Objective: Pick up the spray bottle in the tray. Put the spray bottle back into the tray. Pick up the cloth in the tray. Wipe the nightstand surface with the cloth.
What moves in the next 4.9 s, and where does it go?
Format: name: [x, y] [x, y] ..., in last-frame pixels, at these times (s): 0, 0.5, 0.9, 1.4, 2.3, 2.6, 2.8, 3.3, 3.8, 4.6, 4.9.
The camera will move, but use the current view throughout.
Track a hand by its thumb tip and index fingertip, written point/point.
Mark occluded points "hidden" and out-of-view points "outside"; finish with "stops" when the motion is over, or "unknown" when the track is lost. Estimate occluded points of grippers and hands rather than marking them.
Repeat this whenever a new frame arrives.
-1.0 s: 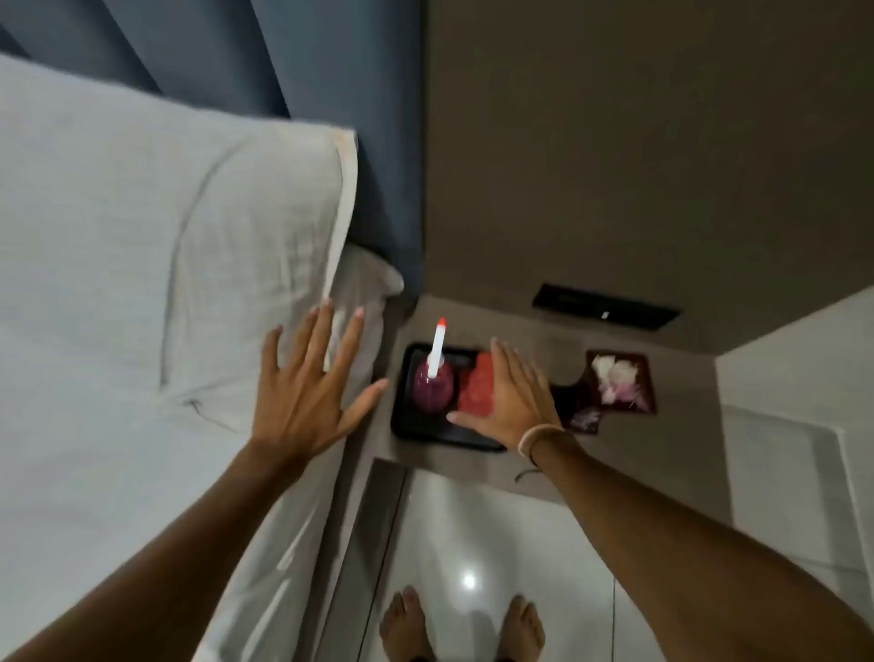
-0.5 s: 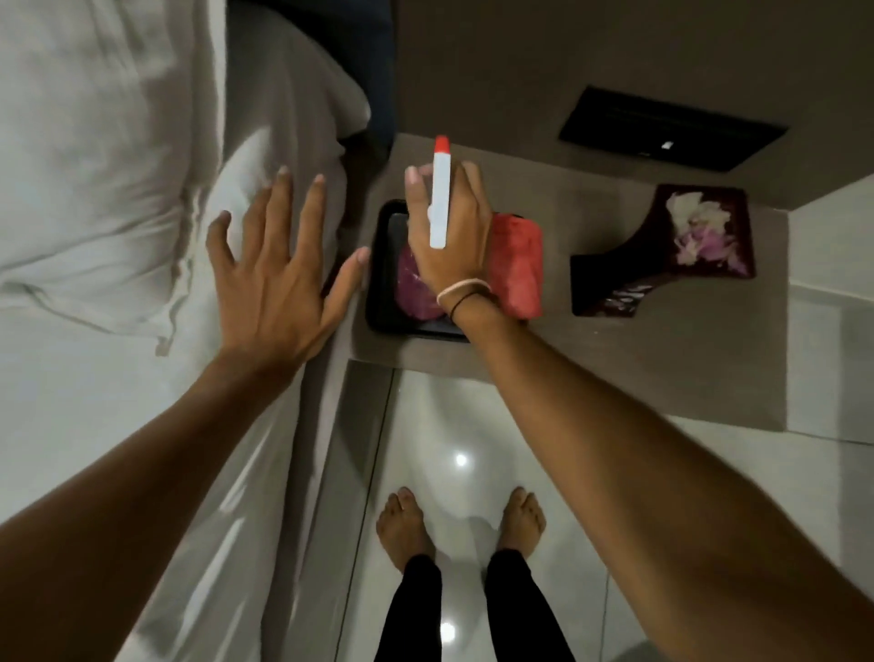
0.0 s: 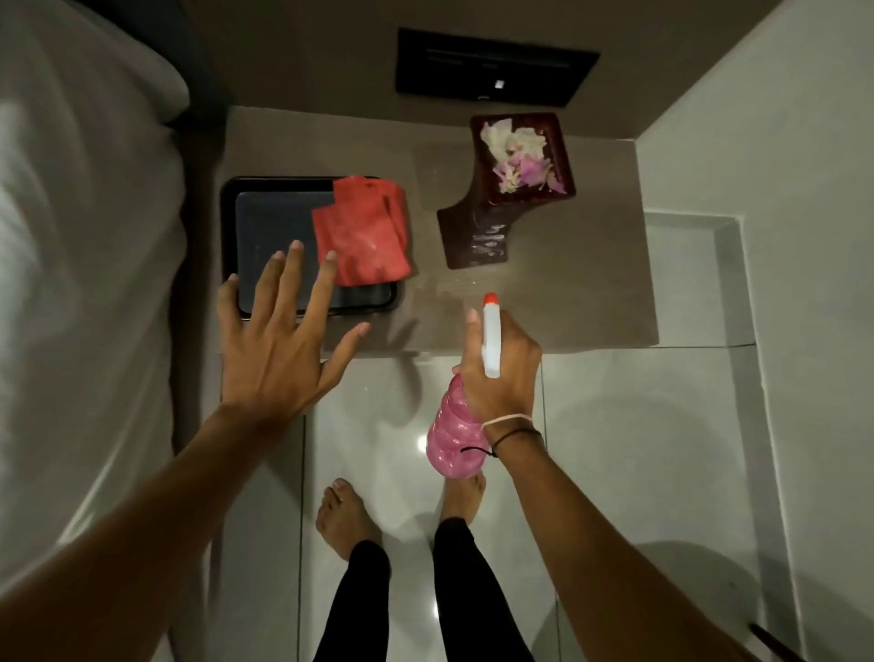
pink spray bottle: [464, 407] [413, 371] [222, 221] [292, 246] stops
red cloth: [363, 232] [363, 232] [363, 232] [363, 232] [372, 218] [372, 229] [379, 247] [460, 328] [512, 339] [488, 222] [484, 250]
dark red vase with flowers: [503, 194] [503, 194] [503, 194] [503, 194] [503, 194] [503, 194] [503, 194] [503, 194] [503, 194] [493, 144] [497, 152]
left hand: [357, 326]/[320, 262] [299, 321]/[252, 248] [159, 293]/[98, 230] [295, 317]/[286, 286] [344, 202]/[337, 200] [363, 223]/[329, 216] [371, 236]/[362, 242] [467, 171]/[456, 201] [562, 167]/[567, 113] [545, 92]/[545, 79] [555, 101]/[557, 72]
right hand: [478, 309]/[479, 340] [396, 280]/[409, 299] [133, 120]/[197, 127] [308, 226]/[331, 174] [389, 194]/[403, 193] [385, 214]/[402, 204] [391, 234]/[407, 219] [468, 317]/[450, 303] [528, 333]/[511, 320] [456, 242]/[477, 199] [483, 276]/[497, 247]

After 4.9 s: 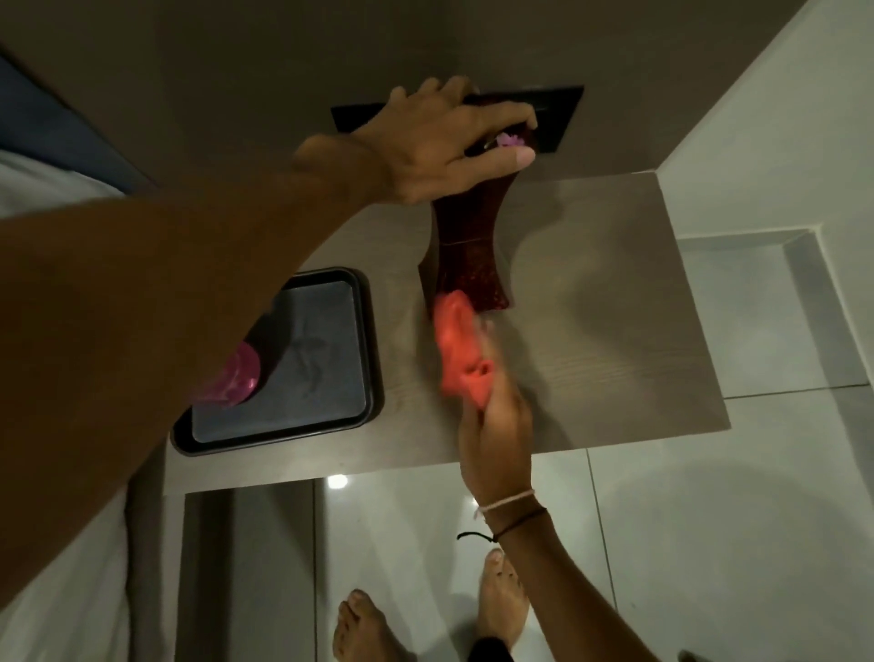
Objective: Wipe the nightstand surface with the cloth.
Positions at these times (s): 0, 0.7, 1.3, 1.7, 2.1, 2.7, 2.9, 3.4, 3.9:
red cloth: [463, 348] [474, 286] [537, 342] [482, 311] [472, 375] [474, 410] [540, 365] [469, 420] [403, 395]
dark red vase with flowers: [467, 224] [464, 207] [462, 238] [463, 229] [464, 239] [469, 250] [465, 239] [467, 266] [451, 246]
left hand: [518, 160]/[524, 120] [509, 144]/[511, 125] [510, 148]/[515, 129] [514, 148]/[516, 124] [512, 147]/[513, 132] [515, 169]/[520, 134] [513, 170]/[518, 127] [527, 234]/[527, 169] [396, 375]/[342, 294]
right hand: [465, 382]/[482, 339] [437, 294]/[478, 259] [522, 368]/[564, 334] [452, 338]/[474, 294] [461, 397]/[474, 352] [485, 446]/[500, 391] [514, 393]/[523, 339] [459, 448]/[440, 416] [424, 365]/[425, 350]

